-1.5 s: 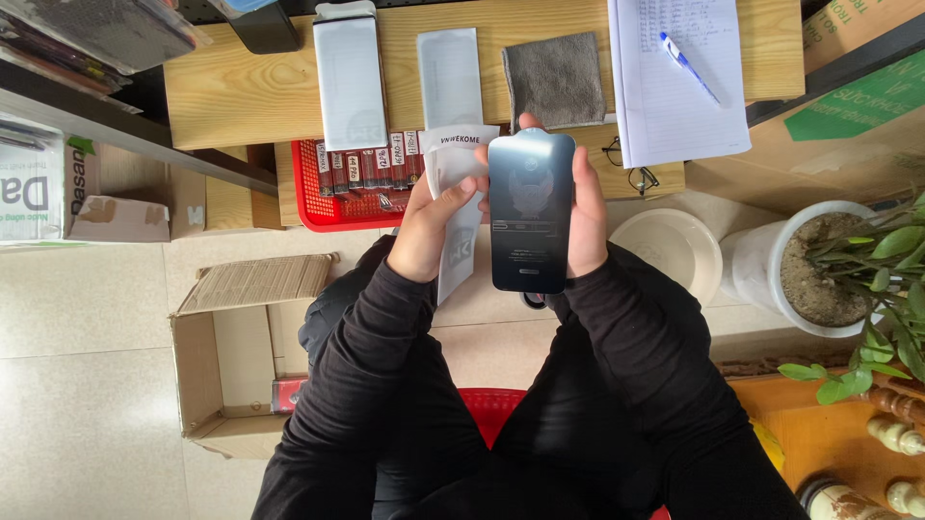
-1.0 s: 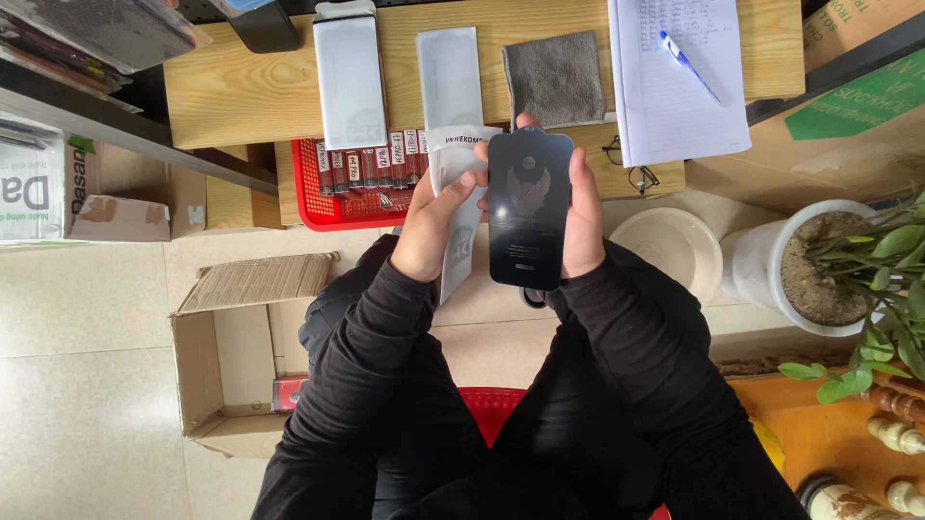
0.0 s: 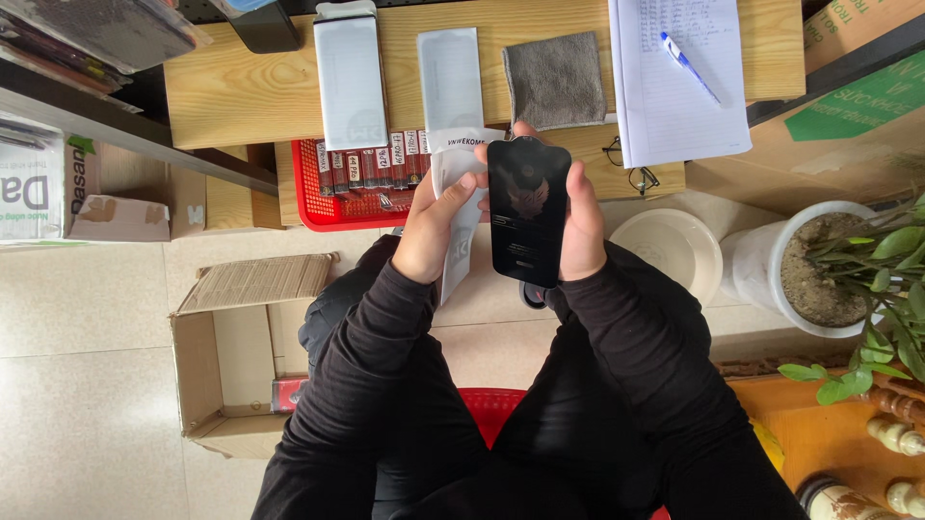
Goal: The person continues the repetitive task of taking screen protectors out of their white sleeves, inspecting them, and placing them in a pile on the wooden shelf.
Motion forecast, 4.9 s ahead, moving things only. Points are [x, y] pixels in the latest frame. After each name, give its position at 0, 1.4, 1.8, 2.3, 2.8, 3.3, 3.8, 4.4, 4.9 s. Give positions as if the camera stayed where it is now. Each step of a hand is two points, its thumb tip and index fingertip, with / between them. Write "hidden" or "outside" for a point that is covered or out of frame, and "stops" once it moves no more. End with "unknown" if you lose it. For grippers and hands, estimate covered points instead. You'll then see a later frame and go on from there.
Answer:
black screen protector with wing logo: [528, 211] [525, 209] [532, 201] [491, 195] [481, 195] stops
white paper sleeve: [460, 217] [461, 219] [461, 211] [475, 203] [468, 287] stops
left hand: [474, 185]/[485, 166] [474, 177]/[487, 169] [478, 182]/[481, 159] [492, 204]/[493, 154] [444, 197]/[487, 171] [445, 194]/[494, 172] [448, 188]/[491, 164] [449, 180]/[500, 157] [443, 182]/[503, 171]
right hand: [578, 168]/[521, 132] [572, 158]/[521, 126] [573, 165]/[540, 122] [532, 183]/[540, 117] [541, 182]/[534, 127] [540, 178]/[533, 127] [536, 177]/[528, 121] [537, 171]/[527, 122] [544, 184]/[532, 128]

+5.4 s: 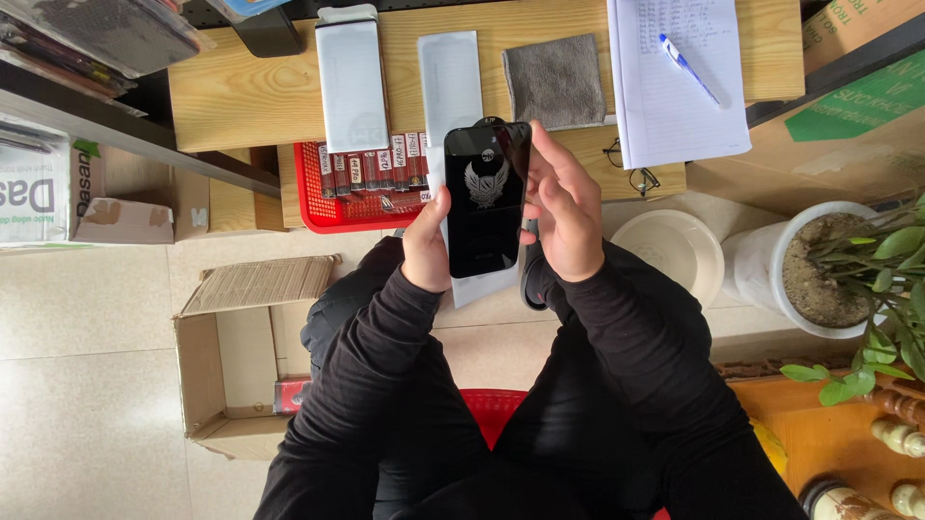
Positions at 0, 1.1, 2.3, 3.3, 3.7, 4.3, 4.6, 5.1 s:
black screen protector with wing logo: [486, 198] [513, 178] [568, 178] [576, 145] [568, 150] [559, 154] [539, 167] [491, 166]
white paper sleeve: [476, 287] [502, 187] [475, 217] [476, 193] [482, 197] [479, 201] [480, 204] [476, 223]
left hand: [448, 191]/[504, 173] [503, 212]/[524, 154] [482, 188]/[458, 213] [473, 196]/[487, 181] [484, 195]/[495, 186] [487, 195]/[493, 190] [499, 199]/[498, 196] [486, 192]/[478, 195]
right hand: [547, 189]/[539, 132] [503, 199]/[533, 125] [619, 150]/[580, 102] [656, 114]/[641, 93] [653, 115]/[640, 95] [635, 117]/[639, 97] [599, 137]/[639, 97] [503, 190]/[501, 148]

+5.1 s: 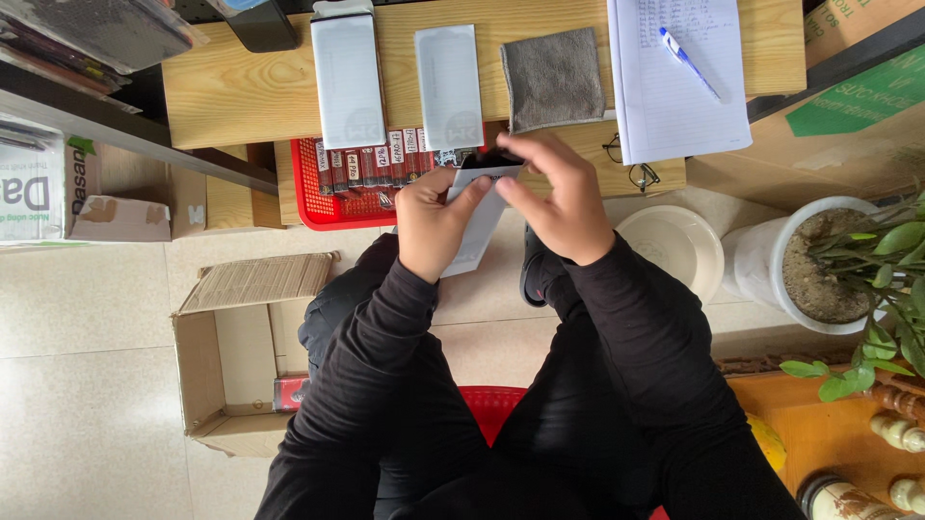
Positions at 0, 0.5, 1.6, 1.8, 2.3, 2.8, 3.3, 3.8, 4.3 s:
white paper sleeve: [474, 220] [479, 227] [429, 209] [454, 175] [501, 201] [504, 212] [508, 224] [448, 165] [434, 167]
left hand: [484, 188]/[476, 192] [484, 180]/[480, 183] [338, 130]/[382, 147] [410, 149]/[428, 170] [474, 179]/[472, 202] [496, 193]/[485, 208] [509, 207]/[493, 218] [405, 136]/[421, 167] [350, 113]/[369, 126]
right hand: [501, 186]/[499, 143] [492, 195]/[491, 164] [437, 283]/[452, 300] [445, 251]/[448, 264] [491, 169]/[501, 202] [543, 130]/[546, 182] [530, 140]/[574, 192] [476, 198]/[485, 219] [460, 224]/[470, 249]

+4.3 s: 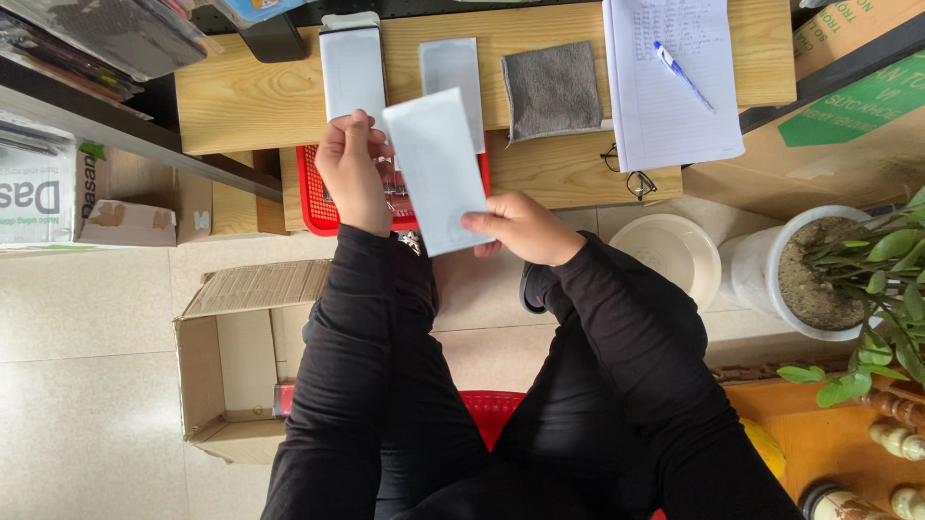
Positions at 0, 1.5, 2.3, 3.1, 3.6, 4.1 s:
white paper sleeve: [438, 172] [357, 84] [356, 83] [356, 94] stops
white paper sleeve: [452, 75] [452, 75] [452, 75] [457, 100] [469, 138] [445, 174]
left hand: [358, 120]/[375, 132] [391, 125]/[348, 106] [389, 124]/[343, 100] [443, 146]/[446, 162] [457, 181]/[453, 185] [404, 156]/[457, 141]
right hand: [463, 227]/[471, 251] [469, 206]/[477, 223] [468, 220]/[465, 221] [479, 229]/[482, 227] [499, 176]/[510, 175] [470, 228]/[473, 251]

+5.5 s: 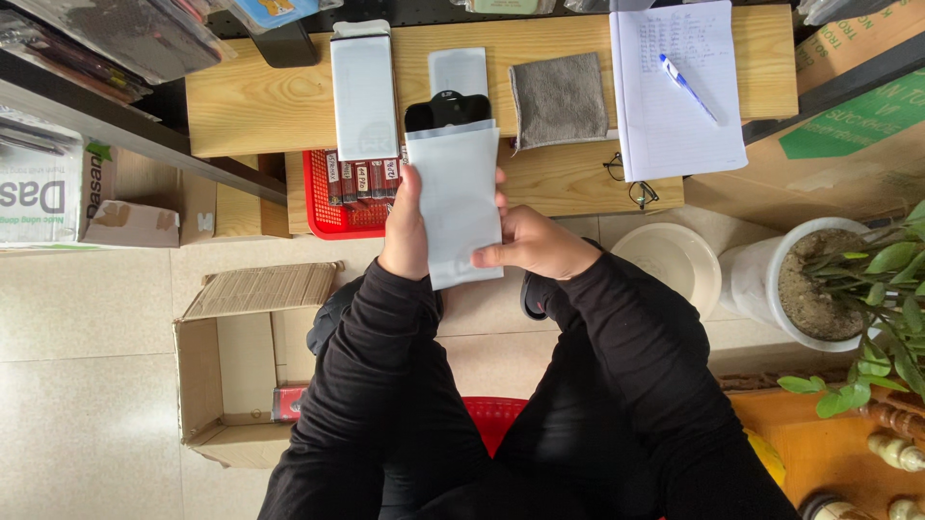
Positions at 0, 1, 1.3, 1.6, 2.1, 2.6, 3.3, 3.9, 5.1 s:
white paper sleeve: [458, 205] [539, 285] [543, 289] [530, 283] [503, 329] [489, 312] [453, 292] [410, 281] [410, 281]
black screen protector with wing logo: [448, 116] [584, 187] [636, 156] [582, 187] [523, 242] [499, 229] [454, 203] [417, 188] [427, 188]
left hand: [401, 174]/[491, 169] [517, 227]/[605, 259] [538, 253]/[604, 269] [512, 222]/[592, 241] [486, 201]/[561, 212] [462, 187]/[534, 194] [406, 168]/[464, 149] [364, 150]/[437, 139] [377, 148]/[453, 140]
right hand: [472, 262]/[465, 253] [663, 147]/[589, 110] [730, 111]/[677, 76] [672, 120]/[604, 100] [579, 158]/[516, 156] [550, 199]/[528, 133] [470, 273]/[436, 215] [437, 321]/[407, 272] [437, 331]/[400, 281]

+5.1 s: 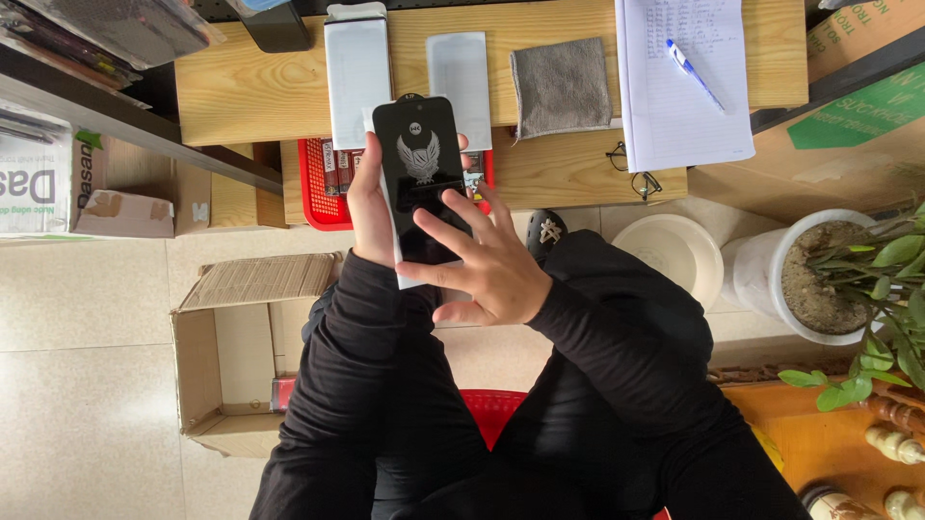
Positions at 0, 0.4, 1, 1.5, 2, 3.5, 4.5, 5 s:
white paper sleeve: [406, 276] [451, 290] [453, 290] [430, 286] [455, 301] [460, 298] [423, 244] [419, 238]
black screen protector with wing logo: [423, 181] [459, 200] [460, 200] [449, 196] [483, 226] [476, 210] [382, 161] [404, 163]
left hand: [371, 139]/[449, 130] [409, 155]/[479, 143] [422, 159]/[485, 153] [405, 150]/[474, 145] [466, 175]/[508, 171] [433, 166]/[487, 151] [316, 135]/[398, 101] [339, 139]/[350, 99]
right hand: [434, 328]/[396, 277] [467, 264]/[433, 214] [472, 284]/[440, 213] [443, 304]/[407, 257] [492, 248]/[461, 185] [517, 209]/[520, 128] [489, 273]/[449, 215] [466, 300]/[432, 243]

